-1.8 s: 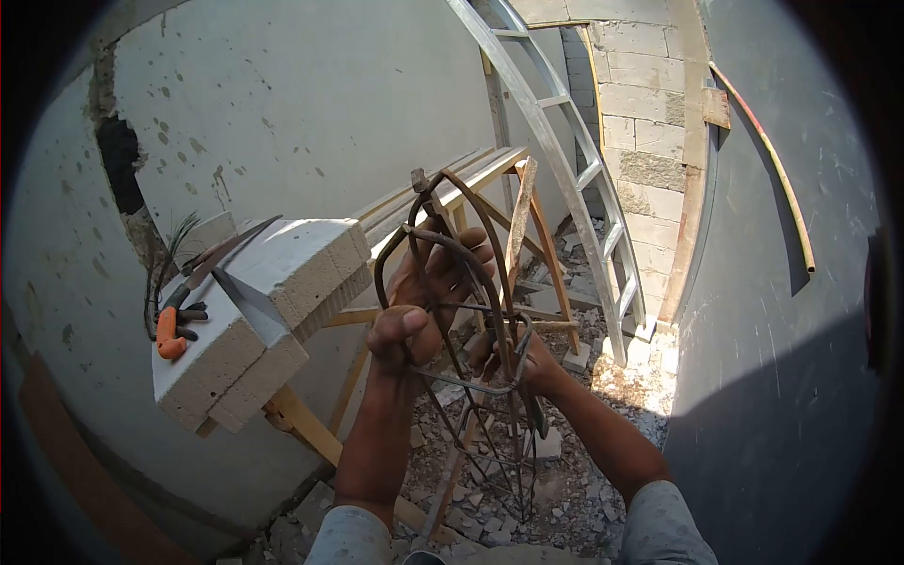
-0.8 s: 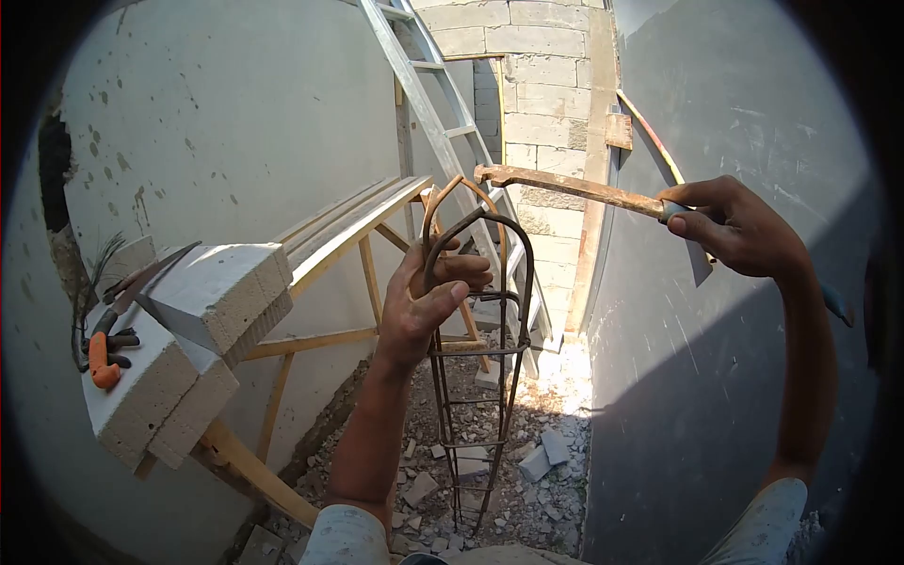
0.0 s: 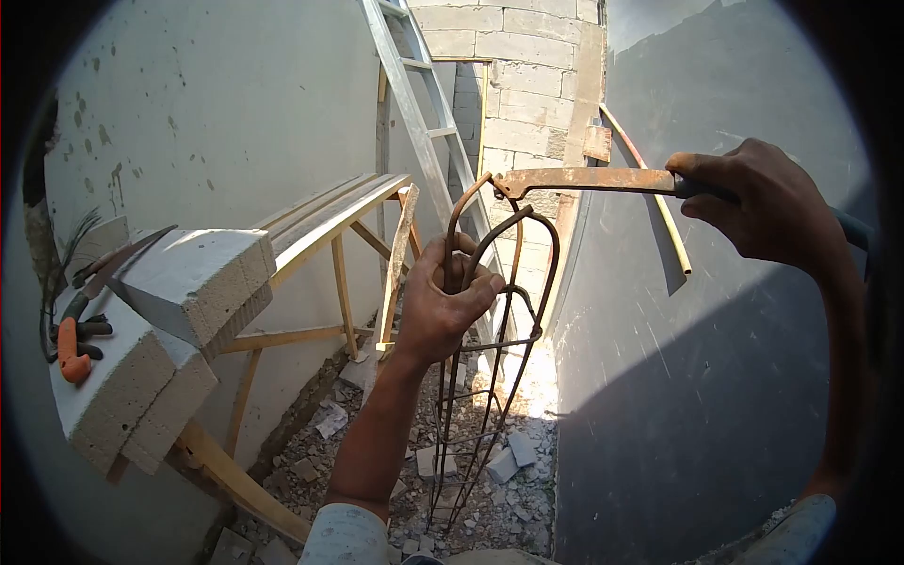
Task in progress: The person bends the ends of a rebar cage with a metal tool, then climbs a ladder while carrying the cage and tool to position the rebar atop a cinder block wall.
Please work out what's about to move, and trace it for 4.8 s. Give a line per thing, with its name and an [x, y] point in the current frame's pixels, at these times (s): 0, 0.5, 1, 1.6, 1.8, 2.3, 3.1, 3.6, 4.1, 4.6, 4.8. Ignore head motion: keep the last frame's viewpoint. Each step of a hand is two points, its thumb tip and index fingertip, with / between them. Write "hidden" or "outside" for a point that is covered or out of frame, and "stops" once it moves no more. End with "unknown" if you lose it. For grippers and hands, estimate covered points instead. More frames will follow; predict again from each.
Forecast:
rusty rebar cage: [480, 353] [470, 340] [490, 359] [489, 333] [481, 336] [473, 336] [482, 337] [478, 342] [482, 338] [486, 330] [474, 327]
metal rebar bending tool with blue handle: [672, 184] [626, 185] [672, 184] [706, 169] [666, 197] [610, 224] [619, 235] [615, 237] [603, 249] [534, 308] [566, 285]
left hand: [498, 280]/[474, 251] [490, 262]/[459, 246] [473, 298]/[522, 265] [538, 276]/[445, 239] [522, 288]/[445, 239] [506, 286]/[438, 258] [479, 286]/[462, 276] [469, 290]/[460, 277] [467, 296]/[463, 282] [468, 286]/[470, 278] [457, 285]/[461, 279]
right hand: [696, 207]/[687, 178] [654, 205]/[644, 171] [685, 200]/[677, 174] [725, 192]/[719, 159] [695, 231]/[696, 199] [626, 252]/[612, 202] [635, 250]/[622, 220] [636, 247]/[614, 224] [624, 258]/[611, 226] [540, 339]/[553, 299] [572, 316]/[584, 268]

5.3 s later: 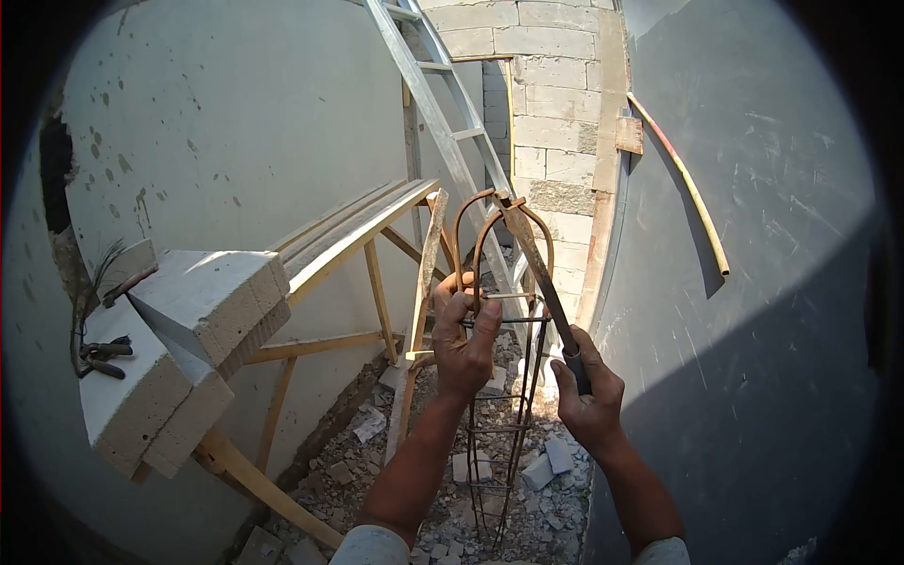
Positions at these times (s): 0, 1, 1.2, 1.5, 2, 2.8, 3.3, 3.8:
rusty rebar cage: [504, 356] [498, 361] [501, 365] [510, 368] [478, 362] [468, 382] [499, 367] [531, 315]
metal rebar bending tool with blue handle: [562, 332] [605, 316] [603, 323] [566, 348] [563, 319] outside outside [579, 491]
left hand: [489, 308]/[489, 303] [487, 310]/[485, 302] [491, 316]/[488, 310] [497, 324]/[491, 329] [450, 301]/[449, 286] [447, 333]/[451, 328] [487, 336]/[483, 321] [522, 342]/[523, 343]
right hand: [555, 366]/[574, 326] [615, 344]/[617, 294] [609, 353]/[614, 301] [565, 376]/[581, 333] [563, 342]/[576, 307] outside outside [569, 509]/[578, 514]

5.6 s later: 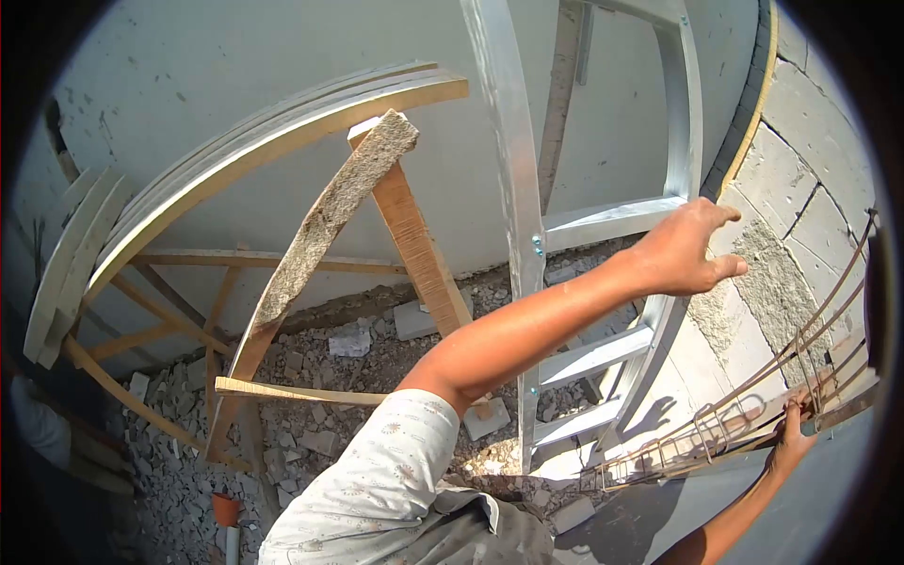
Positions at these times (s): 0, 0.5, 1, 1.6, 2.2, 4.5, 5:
rusty rebar cage: [763, 403] [777, 395] [809, 340] [770, 234] [746, 225] hidden hidden
metal rebar bending tool with blue handle: [805, 421] [819, 413] [818, 379] [784, 299] [767, 271] hidden hidden
left hand: [740, 275]/[731, 212] [588, 15]/outside outside outside [597, 4]/outside unknown
right hand: [794, 404]/[800, 397] [812, 389]/[815, 381] [803, 369]/[814, 350] [765, 297]/[776, 275] [747, 266]/[753, 249] unknown

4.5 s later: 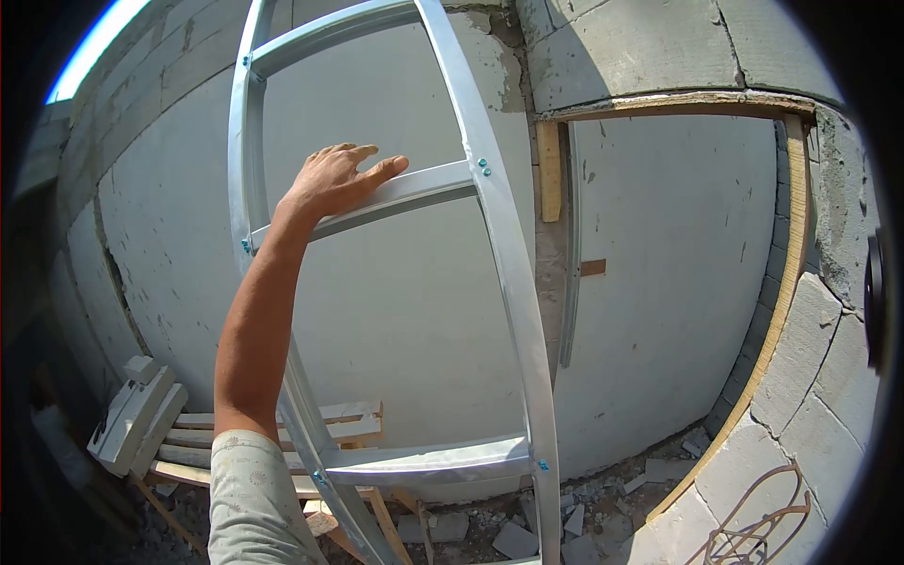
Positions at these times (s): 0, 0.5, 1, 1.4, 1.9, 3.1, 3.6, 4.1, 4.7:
rusty rebar cage: hidden hidden [693, 536] [705, 477] [750, 341] [683, 154] [622, 57] outside outside
metal rebar bending tool with blue handle: hidden hidden outside [724, 514] [774, 392] [728, 165] [667, 52] outside outside

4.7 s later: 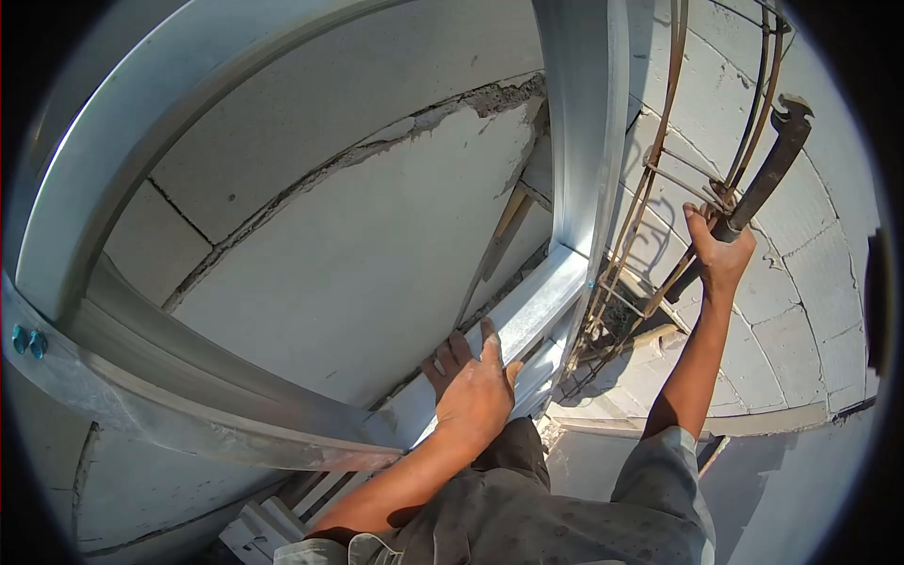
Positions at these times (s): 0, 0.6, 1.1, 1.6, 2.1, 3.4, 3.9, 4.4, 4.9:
rusty rebar cage: [685, 184] [720, 178] [707, 90] [631, 100] [613, 105] [715, 75] [763, 31] hidden hidden
metal rebar bending tool with blue handle: [732, 226] [785, 212] [729, 205] [656, 191] [648, 196] [760, 141] [803, 105] hidden hidden
left hand: [513, 366]/[481, 325] [507, 373]/[489, 323] [628, 431]/[618, 278] [448, 46]/[248, 16] [452, 55]/outside [317, 51]/outside unknown
right hand: [689, 208]/[701, 209] [740, 171]/[754, 173] [687, 184]/[700, 193] [621, 191]/[637, 168] [619, 199]/[630, 177] [730, 138]/[735, 124] [780, 89]/[783, 91] unknown

